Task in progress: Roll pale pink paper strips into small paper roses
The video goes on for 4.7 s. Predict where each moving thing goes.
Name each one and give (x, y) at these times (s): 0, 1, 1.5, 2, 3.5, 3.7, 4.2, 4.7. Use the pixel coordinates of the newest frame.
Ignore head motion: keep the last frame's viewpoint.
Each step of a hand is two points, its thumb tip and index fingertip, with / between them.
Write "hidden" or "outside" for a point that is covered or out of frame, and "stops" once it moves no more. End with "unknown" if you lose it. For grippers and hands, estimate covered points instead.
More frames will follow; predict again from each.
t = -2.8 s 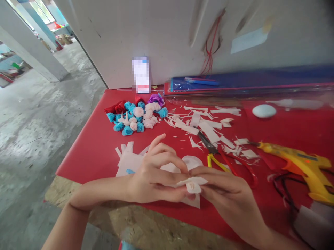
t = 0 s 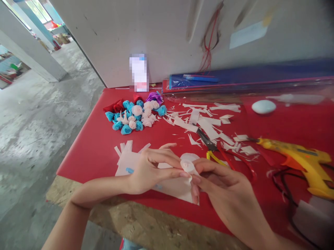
pale pink paper rose: (188, 167) (183, 166) (180, 166) (179, 164) (181, 176) (181, 177) (182, 180) (189, 183)
left hand: (193, 176)/(185, 177) (185, 173)/(181, 169) (185, 175)/(182, 169) (182, 173)/(183, 170) (196, 189)/(184, 179) (196, 191)/(183, 181) (200, 195)/(185, 180) (190, 187)/(178, 182)
right hand: (190, 176)/(195, 175) (182, 178)/(184, 167) (185, 173)/(187, 175) (185, 174)/(187, 172) (190, 181)/(187, 189) (189, 183)/(186, 188) (198, 190)/(179, 187) (209, 201)/(198, 180)

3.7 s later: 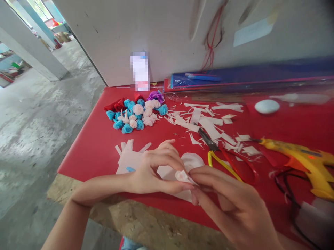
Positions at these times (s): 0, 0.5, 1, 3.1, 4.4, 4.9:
pale pink paper rose: (183, 176) (184, 180) (191, 182) (190, 185) (194, 195) (191, 196)
left hand: (198, 191)/(185, 181) (202, 195)/(186, 180) (192, 187)/(179, 182) (171, 178)/(178, 187) (182, 180)/(178, 182) (187, 188)/(182, 194)
right hand: (191, 183)/(187, 188) (199, 190)/(180, 187) (211, 202)/(200, 180) (195, 185)/(189, 199) (201, 184)/(187, 188) (206, 184)/(189, 188)

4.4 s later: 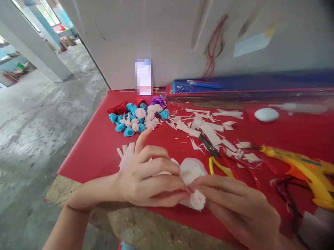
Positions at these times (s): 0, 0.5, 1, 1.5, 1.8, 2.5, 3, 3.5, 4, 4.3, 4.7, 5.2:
pale pink paper rose: (197, 200) (194, 200) (192, 199) (195, 193) (195, 188) (196, 185) (194, 184) (193, 182) (198, 199) (199, 199) (200, 200) (204, 196)
left hand: (186, 184)/(182, 186) (191, 193)/(185, 199) (184, 189)/(182, 195) (190, 183)/(188, 194) (190, 185)/(187, 192) (192, 191)/(187, 188) (194, 194)/(189, 190) (195, 194)/(189, 187) (189, 184)/(193, 190) (190, 195)/(189, 195) (192, 194)/(195, 196) (194, 204)/(193, 200)
right hand: (204, 190)/(190, 193) (209, 189)/(192, 193) (206, 191)/(191, 191) (202, 188)/(191, 192) (203, 180)/(194, 188) (208, 182)/(195, 191) (212, 189)/(189, 184) (212, 193)/(193, 189) (203, 190)/(194, 198) (199, 194)/(193, 200) (196, 202)/(192, 210) unknown

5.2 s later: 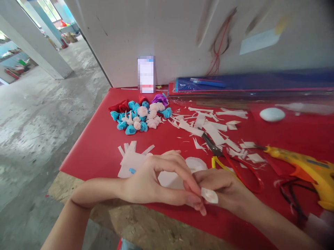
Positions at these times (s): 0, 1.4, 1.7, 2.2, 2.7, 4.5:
pale pink paper rose: (209, 196) (203, 195) (196, 203) (204, 198) (203, 194) (198, 191)
left hand: (199, 204)/(197, 200) (192, 184)/(189, 194) (198, 191)/(188, 203) (193, 186)/(189, 199) (197, 197)/(191, 196) unknown

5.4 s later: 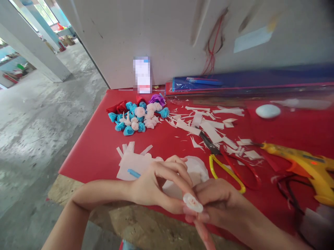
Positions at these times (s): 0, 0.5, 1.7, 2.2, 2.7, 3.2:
pale pink paper rose: (193, 203) (188, 193) (188, 186) (186, 178) (212, 138) (220, 136)
pale pink paper petal: hidden hidden hidden (196, 165) (196, 165) (205, 167)
left hand: (202, 215)/(185, 207) (196, 200)/(184, 194) (192, 197)/(189, 194) (191, 185)/(191, 183) (188, 168)/(194, 171) (197, 169)/(197, 170)
right hand: (189, 212)/(196, 238) (199, 213)/(181, 198) (192, 192)/(193, 215) (196, 187)/(186, 195) (210, 145)/(209, 156) (219, 146)/(217, 160)

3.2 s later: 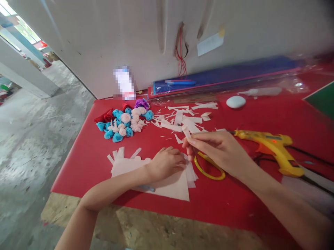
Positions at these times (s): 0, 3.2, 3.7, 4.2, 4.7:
pale pink paper rose: (186, 131) (215, 155) (217, 156) (245, 168) (225, 188)
pale pink paper petal: (188, 161) (177, 166) (179, 166) (190, 181) (171, 157)
right hand: (186, 140)/(187, 153) (205, 159)/(191, 172) (205, 162)/(191, 173) (217, 178)/(196, 181) (202, 177)/(183, 176)

